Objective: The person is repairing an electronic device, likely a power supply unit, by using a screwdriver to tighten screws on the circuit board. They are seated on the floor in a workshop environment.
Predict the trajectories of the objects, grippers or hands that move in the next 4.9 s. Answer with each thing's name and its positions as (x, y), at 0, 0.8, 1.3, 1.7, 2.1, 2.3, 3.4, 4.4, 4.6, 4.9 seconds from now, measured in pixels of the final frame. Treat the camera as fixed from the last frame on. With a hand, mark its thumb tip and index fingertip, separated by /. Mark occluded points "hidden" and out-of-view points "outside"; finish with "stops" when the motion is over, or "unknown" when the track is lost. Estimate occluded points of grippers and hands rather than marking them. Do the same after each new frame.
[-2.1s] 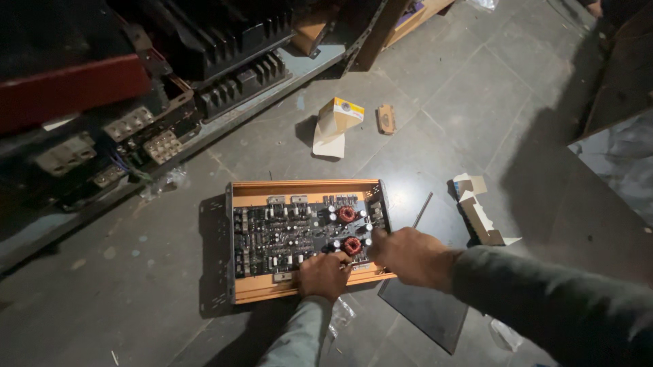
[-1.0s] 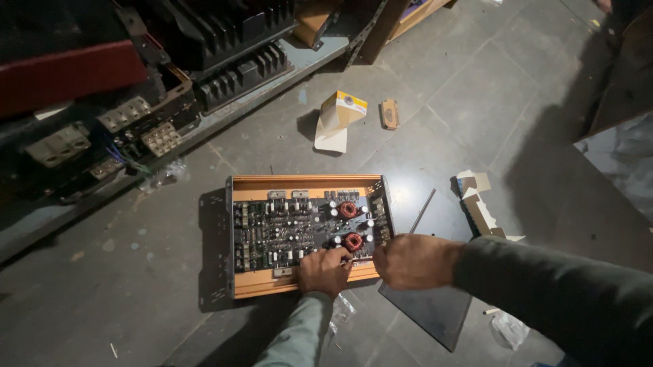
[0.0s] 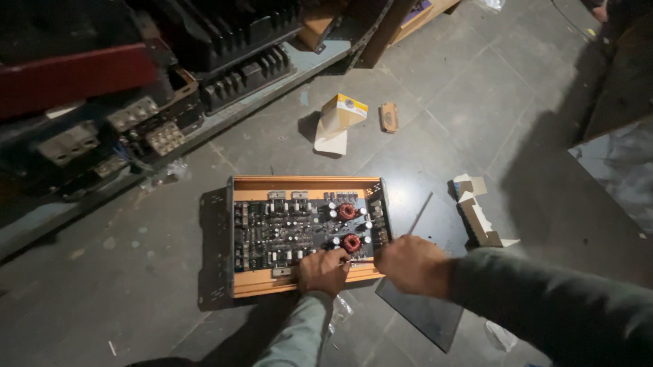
red-handled screwdriver: (374, 262) (367, 259) (385, 261) (371, 259) (368, 257) (369, 254) (371, 258) (372, 254) (366, 248) (384, 250)
right hand: (390, 268)/(393, 265) (389, 267)/(394, 258) (385, 257)/(396, 261) (393, 266)/(395, 257) (382, 272)/(389, 265) (381, 260)/(382, 256) (388, 269)/(388, 264) (390, 264)/(390, 260) (382, 263)/(380, 260) (398, 260)/(394, 257)

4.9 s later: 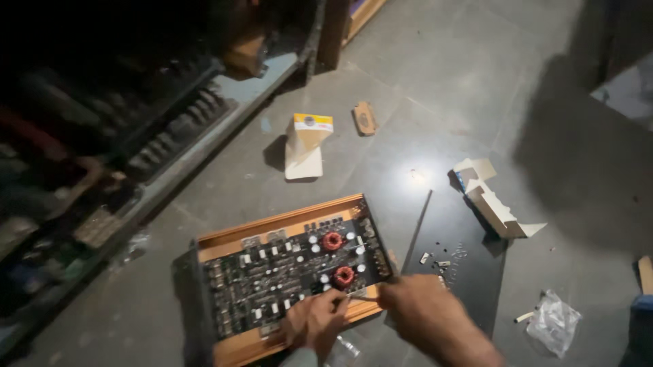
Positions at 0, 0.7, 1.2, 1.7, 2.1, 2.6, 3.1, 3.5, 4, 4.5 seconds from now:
red-handled screwdriver: (379, 300) (469, 223) (436, 192) (381, 188) (400, 220) (393, 226) (372, 221) (359, 237) (356, 240) (357, 231)
small metal screw: hidden hidden hidden hidden hidden (340, 227) (321, 195) (326, 180) (327, 183) (322, 185)
left hand: (345, 304)/(340, 303) (400, 261)/(398, 255) (366, 213)/(362, 206) (325, 223)/(320, 208) (335, 241)/(329, 230) (334, 229)/(340, 222) (318, 197)/(320, 192) (321, 182)/(325, 177) (320, 184)/(325, 177) (319, 188)/(324, 180)
right hand: (395, 310)/(390, 305) (473, 227)/(467, 223) (453, 208)/(447, 195) (402, 186)/(395, 178) (422, 219)/(427, 204) (413, 228)/(418, 214) (386, 236)/(397, 225) (364, 249)/(359, 239) (363, 243)/(353, 244) (359, 240)/(353, 233)

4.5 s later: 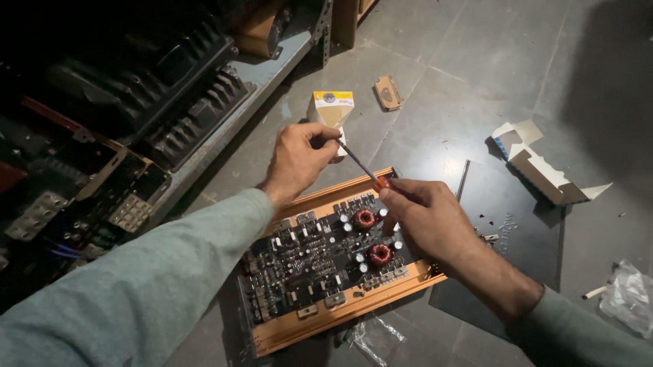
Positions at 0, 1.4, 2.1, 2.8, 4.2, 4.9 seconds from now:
red-handled screwdriver: (382, 183) (380, 187) (390, 200) (386, 202) (362, 199) (354, 207)
small metal screw: (338, 140) (338, 158) (348, 185) (347, 188) hidden hidden
left hand: (334, 143)/(339, 135) (331, 159)/(334, 152) (340, 184)/(345, 178) (339, 190)/(344, 186) (337, 205)/(340, 201) (338, 203)/(342, 207)
right hand: (384, 191)/(378, 188) (386, 201)/(398, 189) (405, 210)/(406, 199) (401, 218)/(391, 200) (365, 201)/(369, 192) (336, 182)/(343, 171)

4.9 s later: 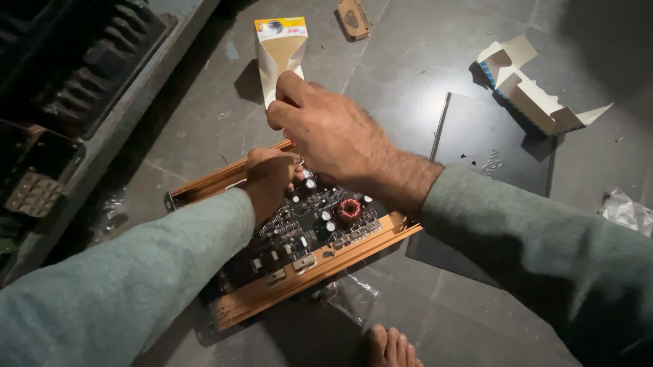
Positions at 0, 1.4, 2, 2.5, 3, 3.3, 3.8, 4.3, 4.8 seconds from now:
red-handled screwdriver: (301, 159) (300, 140) (300, 141) (298, 141) (295, 136) (298, 135) stops
right hand: (275, 131)/(283, 117) (298, 124)/(297, 116) (297, 123)/(298, 118) (286, 127)/(295, 106) (303, 132)/(286, 95) (305, 135)/(284, 95) (304, 129)/(283, 92) stops

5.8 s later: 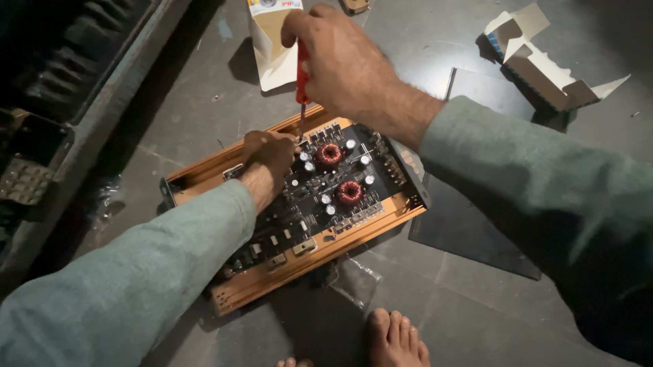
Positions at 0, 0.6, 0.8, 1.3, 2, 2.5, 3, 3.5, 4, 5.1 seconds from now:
red-handled screwdriver: (303, 90) (295, 90) (295, 90) (294, 91) (296, 94) (295, 98) (289, 111) (294, 110) (290, 116) hidden
left hand: (291, 142)/(297, 145) (295, 150)/(295, 144) (295, 150)/(292, 141) (296, 149)/(295, 141) (296, 150)/(297, 143) (298, 151)/(297, 142) (297, 152)/(293, 144) stops
right hand: (312, 77)/(294, 40) (294, 78)/(280, 39) (294, 81)/(280, 40) (296, 78)/(280, 39) (296, 77)/(285, 43) (295, 85)/(281, 49) (283, 103)/(269, 65) (280, 106)/(300, 72) (270, 106)/(291, 75) (283, 119)/(254, 88)

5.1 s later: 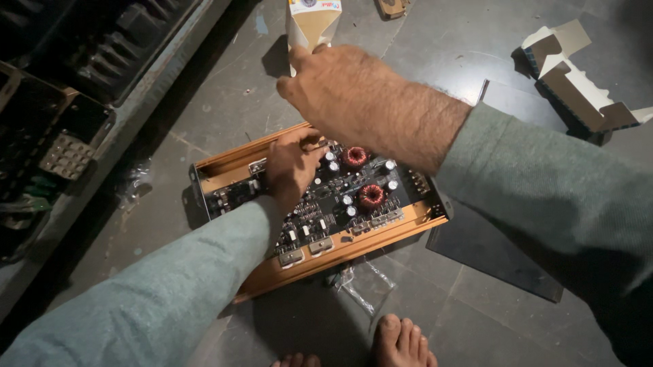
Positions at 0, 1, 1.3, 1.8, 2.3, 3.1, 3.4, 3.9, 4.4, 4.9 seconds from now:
red-handled screwdriver: hidden (333, 127) (332, 125) (327, 117) (310, 113) (316, 85) (318, 84) (317, 100) hidden hidden
left hand: (326, 152)/(321, 139) (333, 150)/(330, 144) (332, 151)/(325, 143) (332, 151)/(326, 143) (330, 154)/(323, 148) (328, 149)/(322, 141) (328, 148)/(321, 141) (326, 152)/(317, 140) (322, 158)/(317, 152) (328, 148)/(328, 144)
right hand: (321, 115)/(294, 80) (355, 114)/(320, 108) (337, 116)/(334, 100) (330, 111)/(333, 83) (293, 85)/(314, 120) (310, 106)/(285, 74) (310, 104)/(286, 49) (314, 113)/(306, 78) (335, 125)/(331, 119) (325, 117)/(329, 111)

